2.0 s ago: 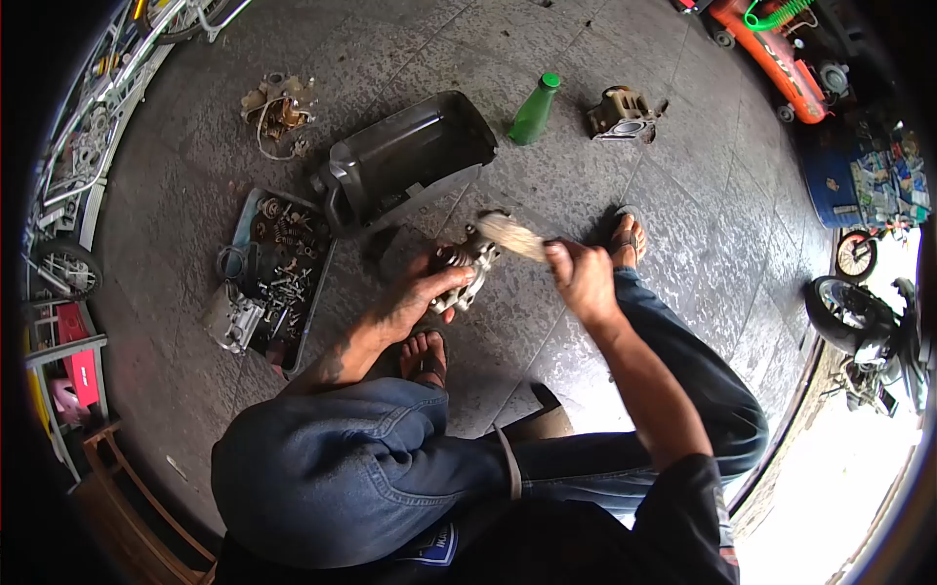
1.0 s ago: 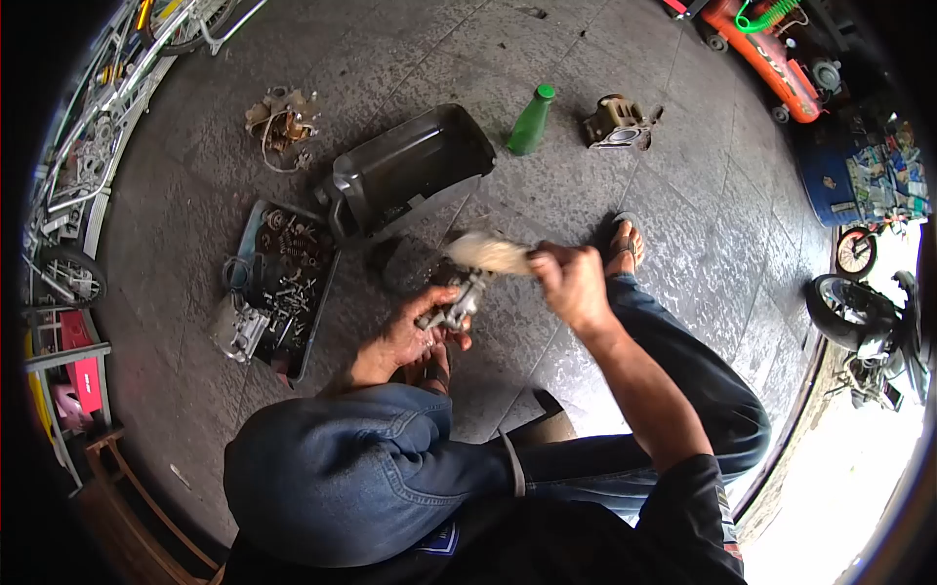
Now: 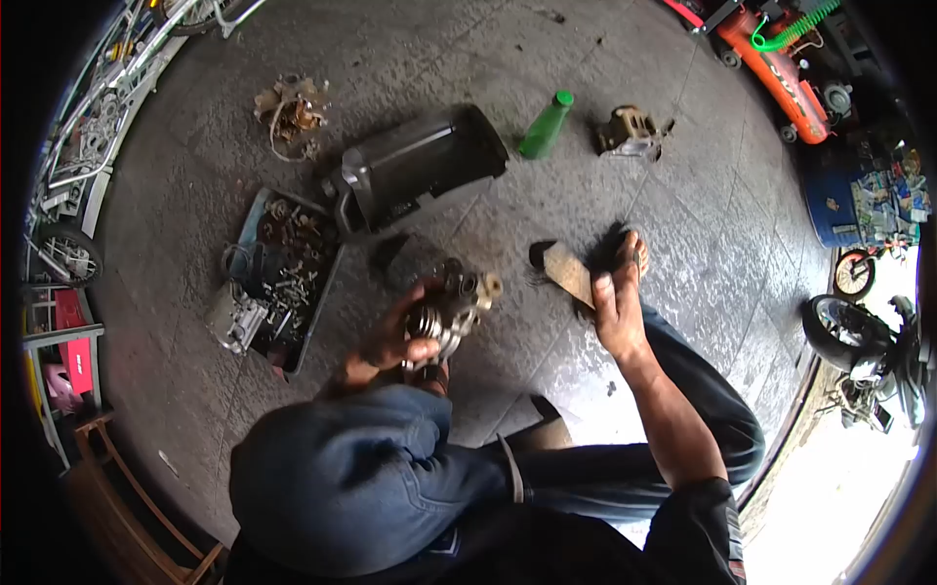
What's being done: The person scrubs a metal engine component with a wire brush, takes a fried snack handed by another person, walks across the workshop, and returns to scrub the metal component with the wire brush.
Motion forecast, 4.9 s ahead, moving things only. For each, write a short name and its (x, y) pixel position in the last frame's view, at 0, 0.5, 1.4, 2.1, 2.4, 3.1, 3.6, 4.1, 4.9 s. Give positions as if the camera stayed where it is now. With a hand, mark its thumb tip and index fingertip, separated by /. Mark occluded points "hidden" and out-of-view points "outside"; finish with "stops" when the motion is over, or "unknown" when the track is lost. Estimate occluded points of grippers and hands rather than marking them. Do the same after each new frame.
metal engine component: (451, 307) (453, 304) (512, 290) (509, 303) (491, 275) (476, 275) (463, 271) (477, 279) (476, 283)
wooden-handled wire brush: (574, 278) (541, 295) (661, 264) (627, 231) (564, 268) (505, 262) (512, 289) (536, 266) (545, 262)
left hand: (432, 349)/(449, 286) (446, 341)/(455, 269) (512, 332)/(486, 249) (510, 358)/(535, 291) (494, 304)/(479, 241) (483, 301)/(456, 245) (473, 288)/(433, 223) (483, 306)/(451, 239) (476, 307)/(450, 241)
right hand: (588, 273)/(586, 302) (555, 293)/(560, 312) (545, 308)/(570, 276) (600, 293)/(597, 252) (589, 270)/(571, 278) (534, 268)/(529, 297) (535, 295)/(537, 308) (549, 278)/(539, 305) (563, 266)/(542, 297)

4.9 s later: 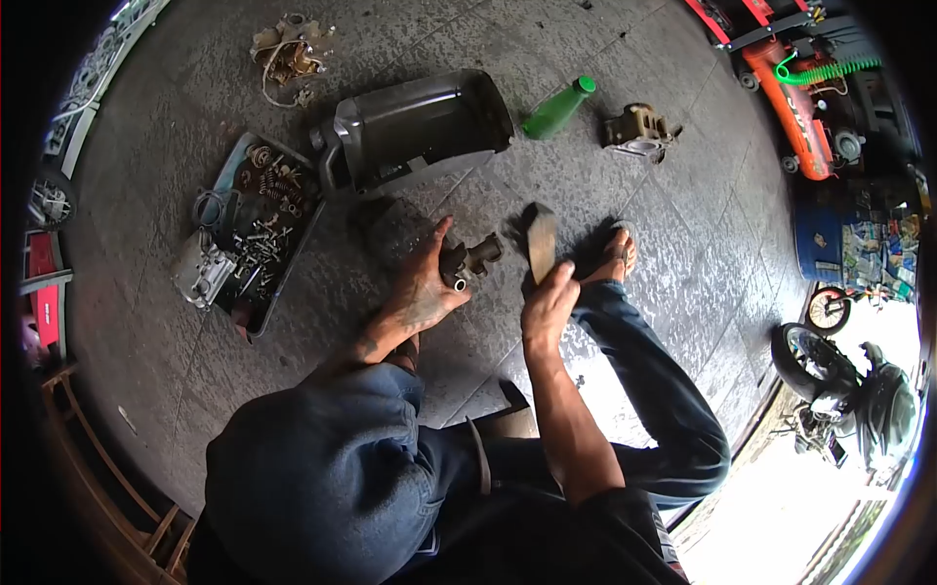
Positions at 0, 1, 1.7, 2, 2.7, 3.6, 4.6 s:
metal engine component: (466, 262) (455, 277) (439, 278) (439, 295) (450, 285) (451, 291) (456, 283)
wooden-handled wire brush: (542, 250) (532, 269) (551, 282) (555, 280) (565, 293) (557, 295) (568, 305)
left hand: (462, 287)/(444, 213) (445, 312)/(436, 239) (434, 303)/(440, 221) (430, 325)/(443, 209) (440, 303)/(443, 196) (436, 312)/(432, 205) (449, 310)/(442, 198)
right hand: (561, 257)/(532, 286) (555, 279)/(547, 290) (567, 280)/(547, 294) (570, 277)/(556, 294) (575, 289)/(564, 299) (577, 292)/(557, 310) (593, 293)/(560, 294)

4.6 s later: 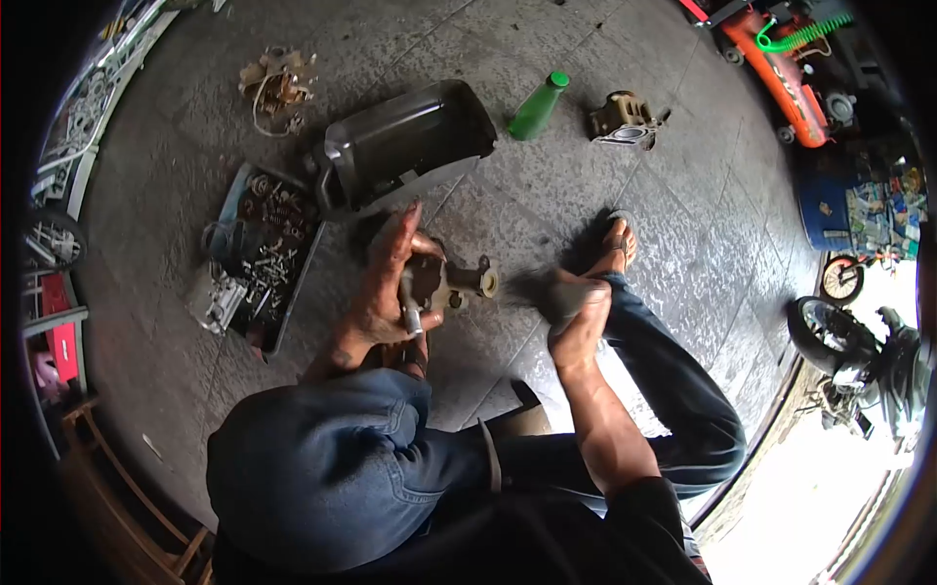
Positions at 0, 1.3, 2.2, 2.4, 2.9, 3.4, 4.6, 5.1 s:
metal engine component: (441, 285) (429, 279) (438, 278) (436, 232) (429, 222) (445, 241) (430, 221) (429, 227)
wooden-handled wire brush: (556, 297) (515, 281) (612, 231) (569, 214) (522, 213) (483, 235) (526, 242) (532, 230)
left hand: (440, 312)/(417, 207) (429, 308)/(382, 206) (438, 299)/(416, 220) (431, 251)/(406, 163) (419, 244)/(392, 161) (456, 264)/(415, 176) (438, 247)/(373, 166) (436, 254)/(381, 174)
right hand: (578, 283)/(549, 287) (534, 269)/(528, 287) (630, 242)/(595, 244) (582, 246)/(549, 284) (526, 245)/(515, 270) (496, 262)/(503, 268) (543, 268)/(539, 295) (546, 260)/(536, 293)

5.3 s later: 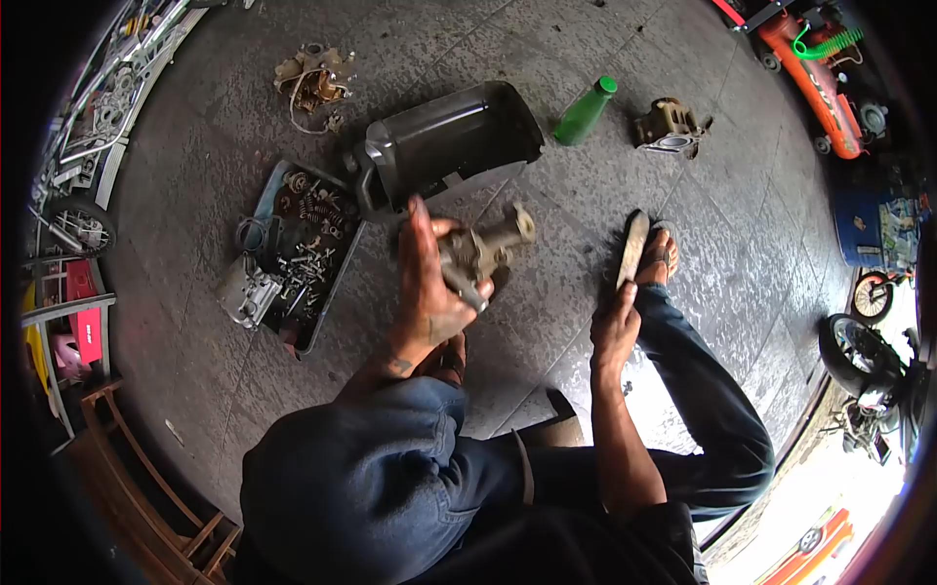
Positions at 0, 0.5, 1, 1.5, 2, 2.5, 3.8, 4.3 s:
metal engine component: (480, 256) (526, 296) (488, 275) (494, 259) stops
wooden-handled wire brush: (631, 254) (659, 252) (567, 273) (544, 272) (523, 249) (520, 238) (510, 231) (508, 240)
left hand: (484, 274)/(418, 203) (522, 305)/(490, 254) (479, 294)/(481, 226) (499, 287)/(484, 234) (474, 251)/(475, 251) (472, 262)/(476, 255) stops
right hand: (630, 282)/(605, 315) (632, 282)/(605, 300) (555, 300)/(562, 312) (542, 305)/(554, 309) (532, 291)/(537, 263) (532, 277)/(539, 246) (519, 277)/(522, 244) (524, 283)/(525, 249)

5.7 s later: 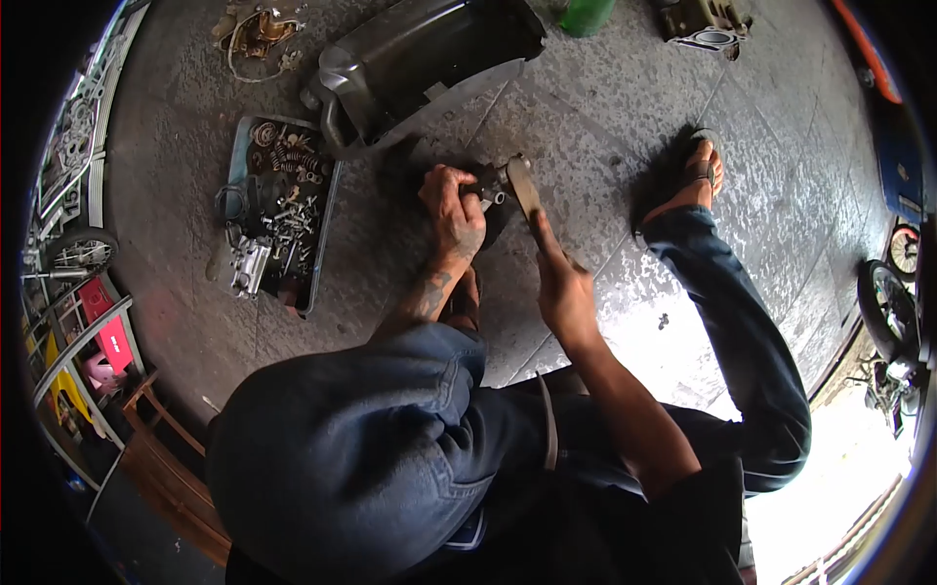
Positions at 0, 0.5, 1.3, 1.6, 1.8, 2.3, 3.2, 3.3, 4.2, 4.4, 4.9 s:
metal engine component: (492, 187) (495, 179) (494, 178) (494, 177) (492, 179) (490, 180) (499, 179) (495, 187) (498, 181) (493, 181) (481, 202)
wooden-handled wire brush: (527, 196) (573, 135) (566, 148) (561, 139) (519, 153) (510, 178) (544, 171) (524, 176) (585, 168) (618, 183) (582, 167)
left hand: (468, 186)/(471, 175) (471, 193)/(473, 183) (465, 190)/(468, 179) (467, 189)/(468, 179) (468, 189)/(469, 178) (468, 188)/(469, 178) (468, 190)/(471, 183) (471, 192)/(472, 184) (468, 189)/(469, 179) (490, 189)/(464, 164) (454, 222)/(465, 178)
right hand: (550, 250)/(549, 205) (572, 183)/(581, 146) (552, 187)/(572, 153) (561, 176)/(570, 140) (521, 211)/(524, 168) (523, 231)/(520, 187) (544, 237)/(547, 192) (534, 239)/(534, 195) (569, 196)/(590, 173) (596, 221)/(615, 194) (572, 224)/(586, 191)

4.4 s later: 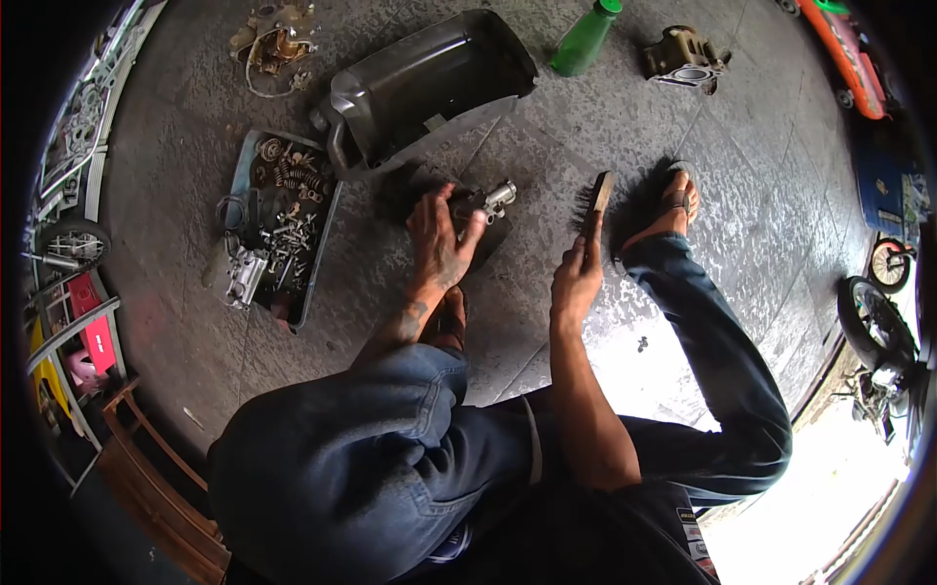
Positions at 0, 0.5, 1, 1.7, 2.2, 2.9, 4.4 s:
metal engine component: (485, 206) (472, 227) (464, 230) (423, 259) (386, 238) hidden (425, 204)
wooden-handled wire brush: (597, 211) (565, 195) (563, 205) (556, 209) (501, 146) hidden (883, 152)
left hand: (481, 214)/(458, 191) (446, 245)/(458, 203) (465, 258)/(445, 200) (439, 268)/(416, 240) (426, 251)/(384, 208) unknown
right hand: (577, 245)/(595, 221) (555, 247)/(568, 217) (563, 247)/(574, 215) (555, 252)/(564, 228) (457, 227)/(518, 163) unknown

